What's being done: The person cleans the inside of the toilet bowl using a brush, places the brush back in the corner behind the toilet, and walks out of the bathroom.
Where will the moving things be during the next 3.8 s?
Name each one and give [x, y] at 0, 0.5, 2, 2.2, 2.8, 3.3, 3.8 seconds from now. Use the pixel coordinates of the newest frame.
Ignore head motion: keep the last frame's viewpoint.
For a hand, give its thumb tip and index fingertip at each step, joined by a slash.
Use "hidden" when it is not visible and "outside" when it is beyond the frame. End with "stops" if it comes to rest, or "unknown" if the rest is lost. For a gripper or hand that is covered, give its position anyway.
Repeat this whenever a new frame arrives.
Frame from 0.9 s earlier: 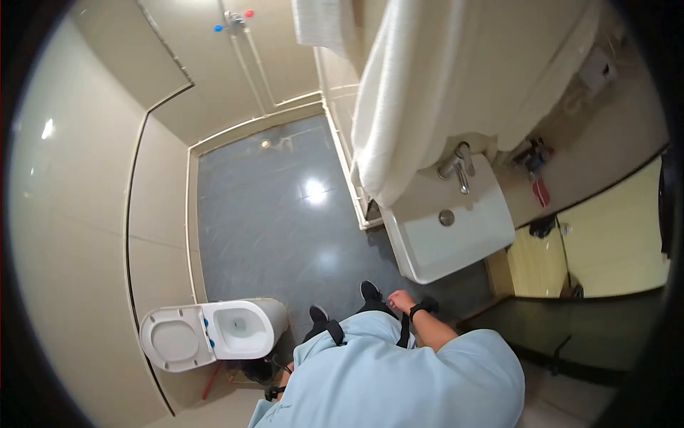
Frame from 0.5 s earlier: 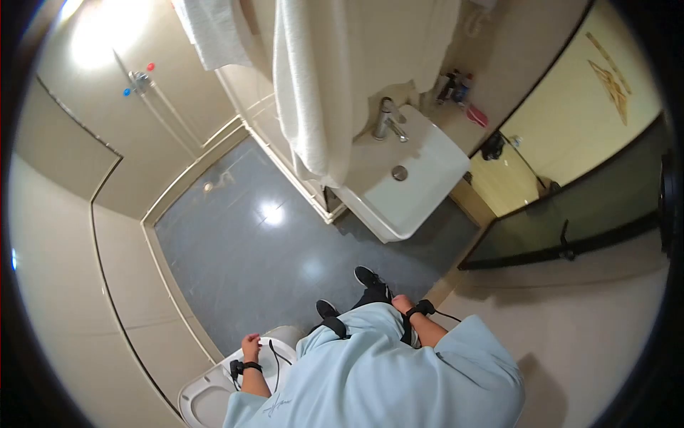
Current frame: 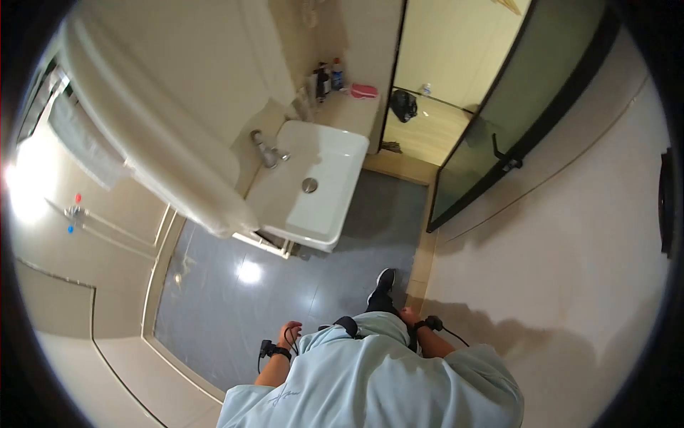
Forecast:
left hand: [298, 327]/[301, 325] [353, 265]/[353, 265] [418, 94]/[419, 97] [425, 85]/[427, 88] [405, 79]/[404, 81] [407, 55]/[408, 56] [424, 68]/[423, 69]
right hand: [397, 311]/[399, 315] [429, 277]/[429, 277] [436, 104]/[437, 107] [441, 94]/[442, 98] [456, 90]/[455, 93] [454, 86]/[454, 89] [463, 95]/[462, 98]

